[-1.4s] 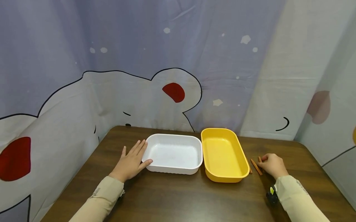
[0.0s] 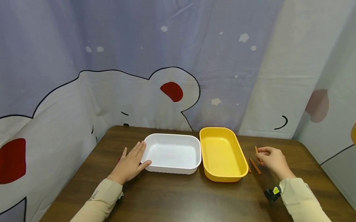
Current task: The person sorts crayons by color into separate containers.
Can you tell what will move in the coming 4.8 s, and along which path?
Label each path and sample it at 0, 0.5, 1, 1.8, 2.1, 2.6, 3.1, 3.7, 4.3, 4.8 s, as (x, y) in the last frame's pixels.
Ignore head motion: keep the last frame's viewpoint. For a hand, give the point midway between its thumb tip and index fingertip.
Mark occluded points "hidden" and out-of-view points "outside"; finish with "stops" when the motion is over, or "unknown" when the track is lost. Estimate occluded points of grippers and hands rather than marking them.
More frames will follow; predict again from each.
orange crayon: (257, 152) (248, 150) (232, 151) (212, 155) (209, 158) (206, 161) stops
right hand: (254, 152) (244, 147) (229, 146) (210, 152) (206, 156) (206, 156) (211, 151) (232, 149) (253, 152) (252, 159)

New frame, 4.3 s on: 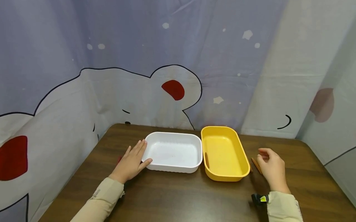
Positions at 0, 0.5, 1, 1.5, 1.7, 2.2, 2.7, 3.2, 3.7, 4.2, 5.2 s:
orange crayon: (256, 165) (255, 164) (255, 163) (256, 161) (256, 159) (251, 157) (245, 154) (227, 156) (219, 158) (218, 161) (217, 162)
right hand: (255, 152) (254, 159) (253, 162) (253, 161) (253, 159) (248, 154) (240, 150) (224, 152) (216, 155) (215, 160) (218, 153)

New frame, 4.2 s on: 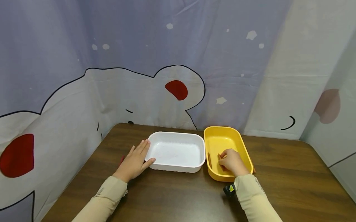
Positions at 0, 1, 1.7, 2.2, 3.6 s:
right hand: (218, 160) (221, 154) (242, 147) (251, 153) (248, 161)

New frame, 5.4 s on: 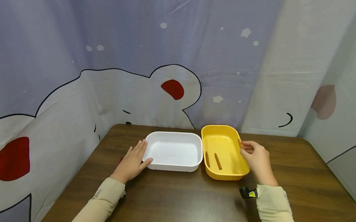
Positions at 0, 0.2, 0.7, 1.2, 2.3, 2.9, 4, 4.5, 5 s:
orange crayon: (241, 146) (235, 146) (227, 152) (223, 162) stops
right hand: (238, 146) (234, 147) (225, 153) (226, 154) (229, 148) (233, 151) unknown

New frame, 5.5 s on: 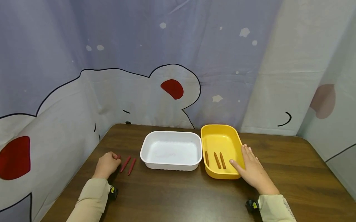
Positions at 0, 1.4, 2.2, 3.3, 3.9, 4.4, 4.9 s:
red crayon: (118, 158) (155, 145) (182, 145) (193, 155) stops
left hand: (117, 159) (154, 141) (181, 142) (187, 147) (173, 140) (148, 139) (132, 142)

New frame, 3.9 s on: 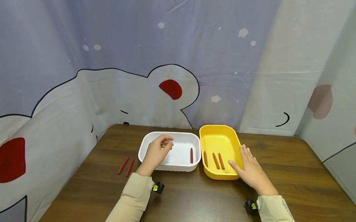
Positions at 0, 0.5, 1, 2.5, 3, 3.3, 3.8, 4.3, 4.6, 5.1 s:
red crayon: (123, 166) hidden hidden (125, 161) (124, 159) (126, 156) (131, 156) (144, 155) (151, 155) (166, 154)
left hand: (171, 141) (146, 140) (130, 142) (125, 161) (123, 159) (125, 155) (133, 150) (145, 148) (153, 149) (167, 148)

